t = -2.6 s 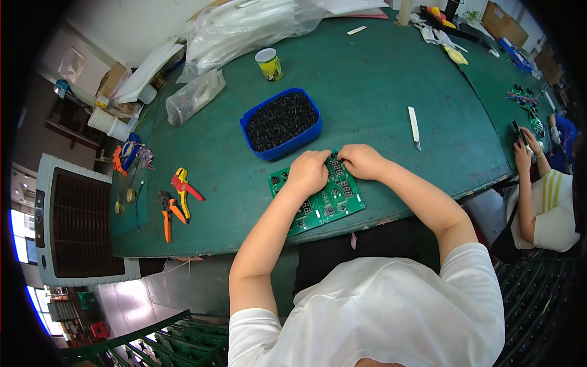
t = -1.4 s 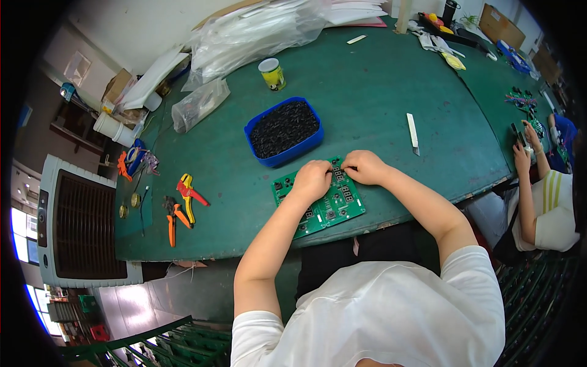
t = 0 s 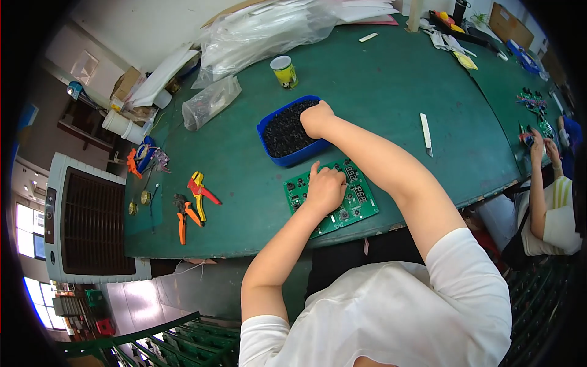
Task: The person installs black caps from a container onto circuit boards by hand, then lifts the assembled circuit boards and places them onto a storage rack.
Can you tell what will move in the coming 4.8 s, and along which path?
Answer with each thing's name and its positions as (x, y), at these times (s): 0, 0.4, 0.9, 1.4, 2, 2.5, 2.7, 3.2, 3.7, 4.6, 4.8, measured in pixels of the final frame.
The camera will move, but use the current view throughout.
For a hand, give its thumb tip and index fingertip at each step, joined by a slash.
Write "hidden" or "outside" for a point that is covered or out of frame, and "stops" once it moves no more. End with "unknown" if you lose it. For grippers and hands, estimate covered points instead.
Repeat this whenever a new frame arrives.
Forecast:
left hand: (342, 186)/(340, 185) (341, 187)/(340, 187) (343, 189)/(342, 188) (299, 140)/(296, 137) (293, 134)/(292, 135) (292, 136)/(288, 136) (294, 135)/(290, 135) (315, 149)/(317, 145) (344, 190)/(344, 186) (298, 132)/(295, 126) (301, 142)/(296, 136)
right hand: (315, 127)/(315, 127) (315, 129)/(313, 127) (356, 151)/(353, 149) (360, 179)/(360, 178) (331, 135)/(331, 135) (314, 129)/(314, 128) (315, 121)/(313, 118) (365, 184)/(366, 180) (360, 188)/(361, 185) (365, 173)/(366, 173) (364, 175)/(365, 175)

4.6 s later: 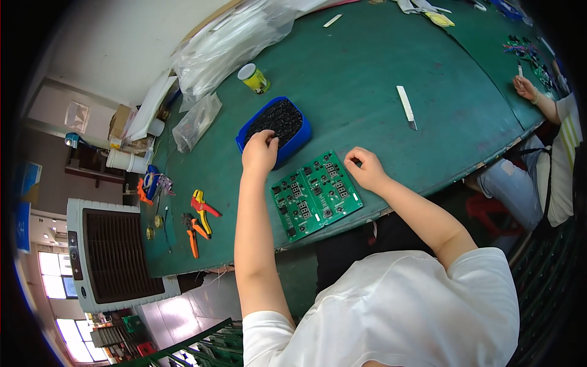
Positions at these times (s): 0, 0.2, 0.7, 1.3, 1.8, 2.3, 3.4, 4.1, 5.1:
green circuit board: (317, 196) (317, 196) (317, 196) (317, 196) (317, 196) (317, 196) (317, 196) (336, 178) (331, 178)
small black cap: (356, 162) (356, 163) (353, 164) (344, 159) (334, 154) (310, 162) hidden hidden hidden
left hand: (273, 137)/(269, 131) (281, 144)/(277, 139) (282, 140)/(280, 134) (271, 131)/(268, 131) (319, 146)/(324, 157) (300, 160)/(304, 169) (281, 202)/(281, 199) (302, 189)/(300, 187) (305, 186)/(303, 187)

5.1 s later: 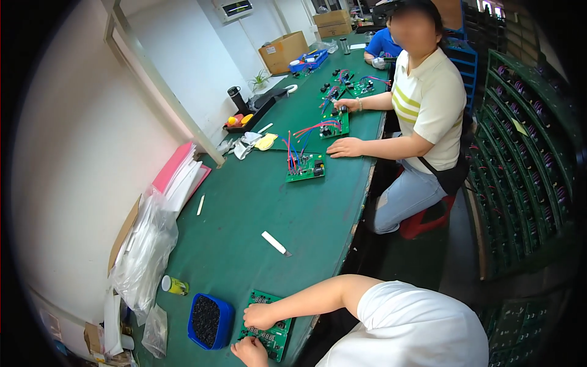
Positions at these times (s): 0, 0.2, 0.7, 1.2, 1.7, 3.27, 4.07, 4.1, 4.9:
left hand: (257, 341)/(256, 342) (256, 340)/(254, 342) (257, 339)/(256, 341) (259, 339)/(256, 339) (212, 329)/(212, 329) (212, 324)/(212, 326) (214, 329)/(213, 330) (217, 330)/(216, 331) (255, 335)/(253, 334)
right hand: (257, 327)/(256, 325) (257, 326)/(256, 324) (258, 323)/(257, 322) (219, 321)/(218, 320) (221, 323)/(217, 321) (260, 301)/(259, 300) (266, 320)/(267, 320) stops

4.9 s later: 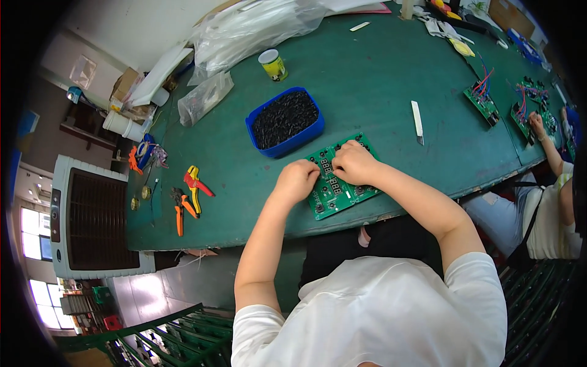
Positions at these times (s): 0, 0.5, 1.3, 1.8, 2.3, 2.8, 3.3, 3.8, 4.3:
left hand: (317, 173)/(315, 171) (319, 179)/(319, 176) (317, 177)/(316, 176) (315, 175)/(315, 174) (317, 174)/(317, 174) (317, 179)/(316, 179) (315, 179)/(315, 176) (310, 194)/(309, 191) (317, 197)/(316, 195)
right hand: (338, 170)/(340, 170) (385, 139)/(384, 139) (386, 146)/(386, 147) (386, 147)/(387, 148) (385, 147)/(386, 148) (385, 148)/(385, 149) (377, 149)/(378, 149) stops

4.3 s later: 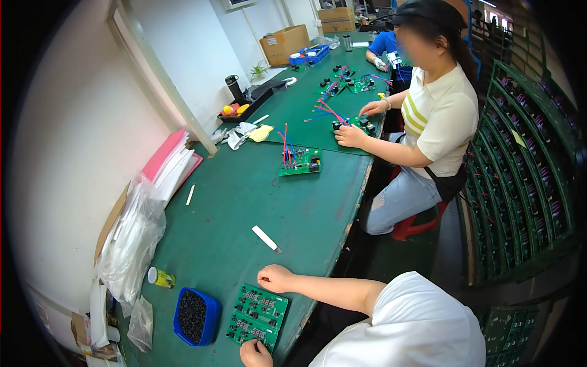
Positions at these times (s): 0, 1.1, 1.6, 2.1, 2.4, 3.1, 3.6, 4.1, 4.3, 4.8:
small black cap: hidden hidden hidden hidden hidden (224, 342) (260, 350) hidden hidden hidden
left hand: (259, 345)/(256, 344) (260, 339)/(258, 342) (234, 344)/(236, 347) (204, 320)/(201, 318) (202, 317)/(202, 316) (223, 343)/(222, 341) (258, 354)/(257, 351) (272, 345)/(269, 344) stops
right hand: (260, 283)/(261, 282) (198, 323)/(196, 321) (203, 327)/(201, 325) (201, 309)/(201, 310) (233, 322)/(234, 321) (262, 332)/(263, 329) (267, 333)/(262, 332) (271, 272)/(274, 273) (282, 266)/(283, 266) (270, 306)/(267, 305)

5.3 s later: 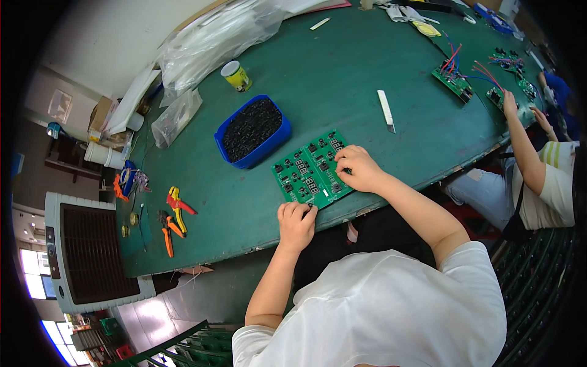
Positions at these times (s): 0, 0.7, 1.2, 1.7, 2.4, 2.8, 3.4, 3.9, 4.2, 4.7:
left hand: (312, 216)/(316, 209) (319, 212)/(305, 191) (319, 203)/(294, 177) (315, 201)/(295, 177) (249, 140)/(246, 138) (246, 136)/(246, 133) (248, 132)/(244, 132) (240, 128)/(238, 127) (237, 118)/(236, 119) (263, 132)/(262, 132)
right hand: (341, 174)/(341, 172) (341, 172)/(336, 157) (334, 178)/(333, 157) (335, 174)/(333, 153) (327, 169)/(329, 152) (325, 166)/(326, 153) stops

